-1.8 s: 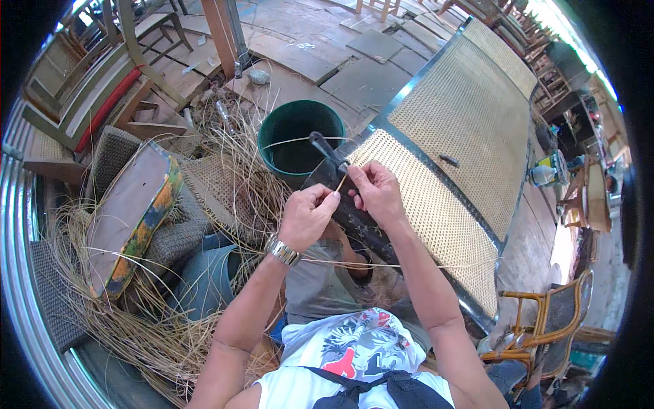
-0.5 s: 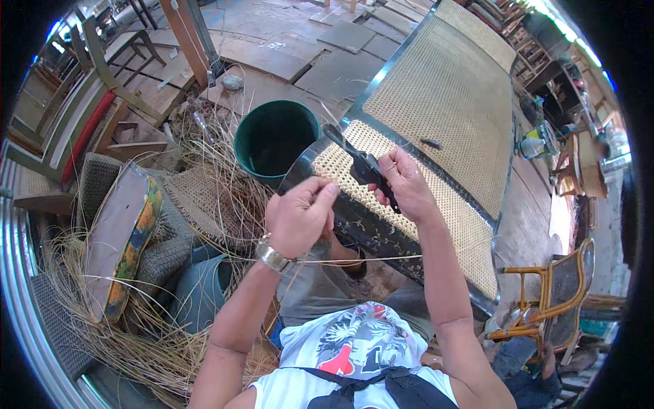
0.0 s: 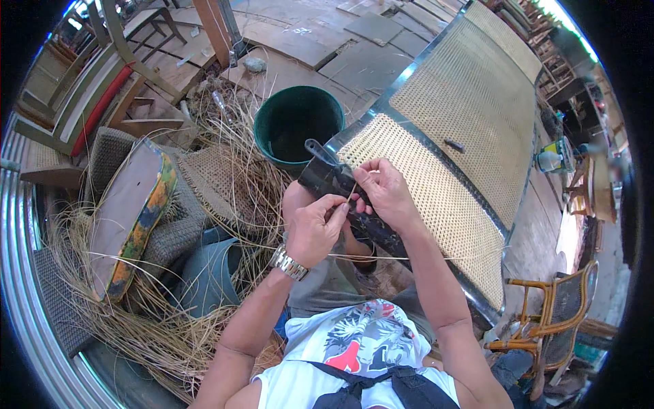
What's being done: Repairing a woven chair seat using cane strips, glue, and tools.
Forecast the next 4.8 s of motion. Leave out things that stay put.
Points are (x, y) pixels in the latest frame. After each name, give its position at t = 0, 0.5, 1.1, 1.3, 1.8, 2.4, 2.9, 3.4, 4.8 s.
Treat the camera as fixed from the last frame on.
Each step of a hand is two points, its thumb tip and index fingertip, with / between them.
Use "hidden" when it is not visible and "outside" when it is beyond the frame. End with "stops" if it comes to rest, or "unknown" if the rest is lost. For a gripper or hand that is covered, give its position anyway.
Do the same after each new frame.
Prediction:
black metal spokeshave: (340, 174) (337, 180) (370, 148) (394, 130) (381, 119) (338, 145) (336, 156) (344, 163) (454, 103)
long thin cane strip: (353, 191) (340, 195) (337, 203) (338, 210) (327, 212) (333, 217) (338, 171) (334, 202) (363, 206)
left hand: (346, 208)/(345, 204) (331, 214)/(331, 220) (295, 259)/(290, 265) (269, 293)/(266, 300) (257, 321)/(255, 329) (344, 165)/(349, 173) (334, 177)/(331, 190) (317, 240)/(313, 253) (243, 327)/(244, 331)
right hand: (357, 170)/(360, 173) (348, 172)/(349, 190) (381, 138)/(383, 153) (404, 121)/(408, 137) (389, 108)/(392, 124) (352, 139)/(354, 147) (347, 151)/(345, 159) (356, 159)/(354, 170) (463, 93)/(458, 105)

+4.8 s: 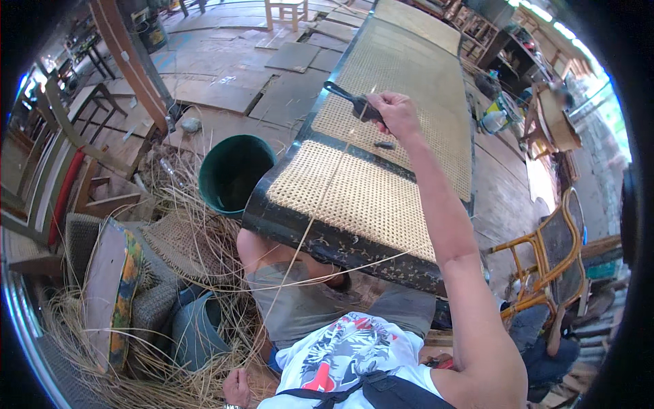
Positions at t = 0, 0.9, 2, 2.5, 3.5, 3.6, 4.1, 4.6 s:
black metal spokeshave: (365, 107) (455, 81) (493, 186) (489, 306) (457, 369) (453, 374) (442, 379) (441, 378)
long thin cane strip: (307, 231) (368, 219) (491, 193) (453, 186) (352, 171) stops
left hand: (241, 370)/(244, 374) (226, 351)/(231, 351) (490, 194)/(478, 203) (277, 137)/(282, 138) (350, 152)/(349, 149) (346, 153)/(345, 150) (344, 161)/(343, 157) (343, 160)/(343, 156)
right hand: (370, 95)/(369, 107) (464, 73)/(464, 82) (507, 184)/(499, 189) (495, 302)/(488, 305) (459, 373)/(453, 372) (453, 379)/(446, 379) (437, 384)/(435, 388) (450, 394)/(451, 395)

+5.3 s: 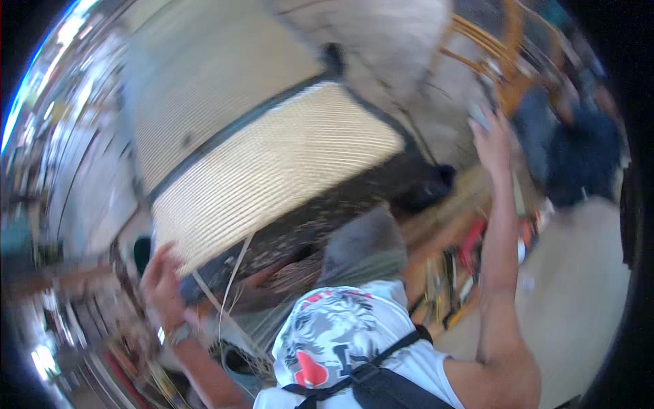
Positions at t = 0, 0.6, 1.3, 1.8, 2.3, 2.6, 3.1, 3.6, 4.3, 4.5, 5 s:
long thin cane strip: (209, 297) (248, 264) (181, 141) (260, 98) (316, 73) (307, 73) (287, 96) (270, 110) (236, 142) (238, 140) (265, 112)
long thin cane strip: (240, 261) (240, 261) (240, 261) (240, 261) (240, 261) (240, 261) (240, 261) (240, 261) (328, 206) (330, 207) (316, 197)
left hand: (170, 257)/(170, 248) (203, 310)/(206, 307) (87, 233)/(77, 224) (202, 178)/(191, 164) (241, 158)/(228, 147) (236, 134)/(216, 118) (178, 159)/(183, 166) (195, 159)/(198, 160) (203, 161)/(205, 164) (206, 161)/(206, 163) (236, 133)/(236, 134)
right hand: (475, 121)/(482, 110) (323, 198)/(327, 197) (388, 59)/(395, 63) (367, 62)/(371, 66) (429, 63)/(430, 65) (419, 51)/(417, 53) (434, 60)/(434, 63) (373, 27)/(378, 14) (402, 72)/(407, 74) (409, 68)/(415, 71) (384, 64)/(382, 54)

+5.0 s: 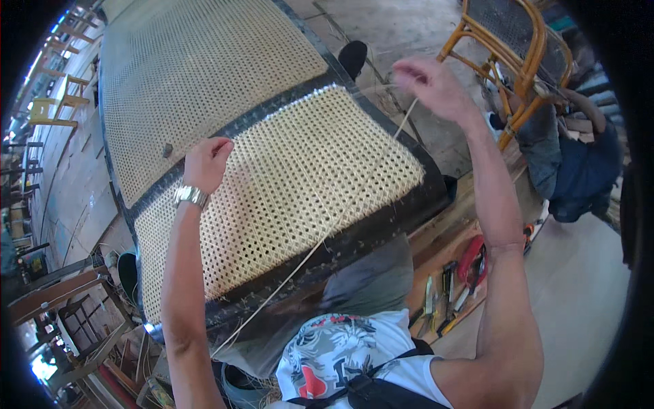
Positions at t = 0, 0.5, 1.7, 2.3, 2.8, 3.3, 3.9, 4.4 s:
long thin cane strip: (327, 235) (340, 209) (371, 268) (243, 335) (236, 325) (230, 317) (326, 238) (322, 262)
steel knife blade: hidden hidden (476, 317) (476, 317) (456, 307) (440, 299) (468, 333) (377, 390)
left hand: (227, 146)/(226, 145) (325, 225)/(315, 203) (306, 336)/(304, 335) (283, 300)/(293, 298) (153, 288)/(155, 278) (221, 292)/(228, 285) (318, 309)/(325, 306) (308, 320)/(318, 316)
right hand: (407, 77)/(404, 64) (385, 167)/(386, 162) (422, 290)/(406, 292) (470, 269)/(464, 266) (452, 299)/(451, 298) (424, 299)/(432, 294) (430, 262)/(433, 252) (378, 245)/(367, 243)

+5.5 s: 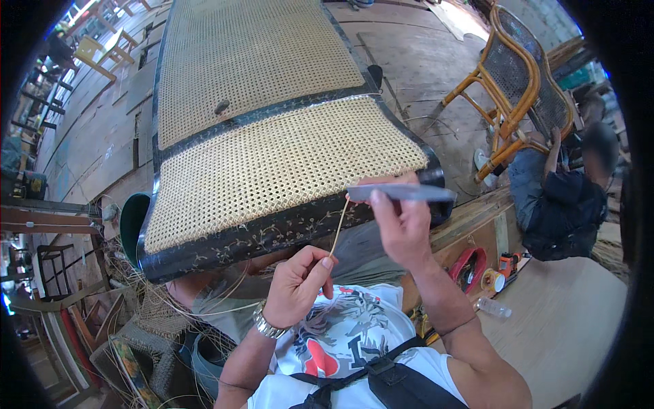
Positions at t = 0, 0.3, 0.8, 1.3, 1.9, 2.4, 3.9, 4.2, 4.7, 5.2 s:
long thin cane strip: (340, 225) (312, 211) (326, 199) (342, 167) (368, 143) (350, 124) (371, 94) (375, 86) (389, 88) (388, 102)
steel knife blade: (401, 193) (386, 188) (420, 191) (394, 128) (389, 100) (380, 79) (422, 54) (437, 49) (417, 54) (453, 78)
left hand: (328, 261)/(333, 265) (321, 237)/(323, 234) (341, 223)/(338, 216) (336, 170)/(334, 167) (356, 175)/(357, 143) (344, 147)/(347, 134) (348, 101)/(339, 103) (362, 79)/(355, 82) (379, 85)/(374, 89) (320, 88)/(309, 93)
right hand: (372, 200)/(373, 198) (367, 203)/(363, 194) (380, 212)/(373, 202) (359, 168)/(353, 166) (360, 154)/(352, 159) (359, 137)/(359, 145) (405, 72)/(403, 70) (423, 69)/(420, 67) (403, 93)/(399, 93) (457, 128)/(456, 128)

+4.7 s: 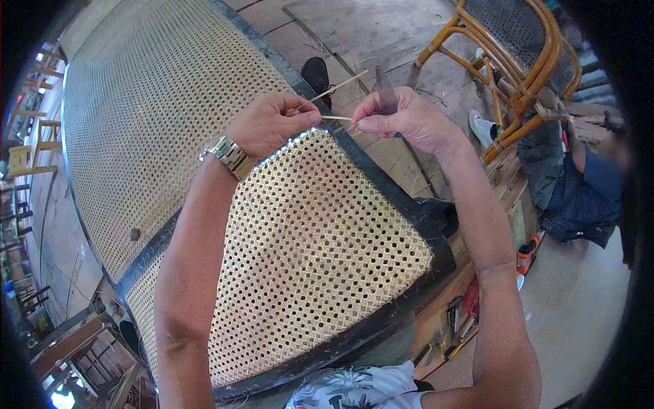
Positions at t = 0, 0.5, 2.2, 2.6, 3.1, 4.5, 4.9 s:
long thin cane strip: (336, 119) (342, 141) (328, 128) (317, 123) (318, 125) (342, 136) (343, 136)
steel knife blade: (386, 97) (481, 129) (345, 112) (330, 111) (323, 114) (360, 91) (343, 125)
left hand: (318, 118)/(313, 121) (230, 160)/(221, 169) (322, 124)/(316, 121) (302, 120)/(294, 122) (302, 125)/(297, 125) (314, 121)/(291, 112) (316, 116)/(296, 112)
right hand: (363, 125)/(356, 123) (459, 146)/(456, 141) (336, 130)/(337, 127) (334, 129)/(336, 124) (336, 130)/(338, 125) (364, 97)/(363, 108) (343, 119)/(352, 127)

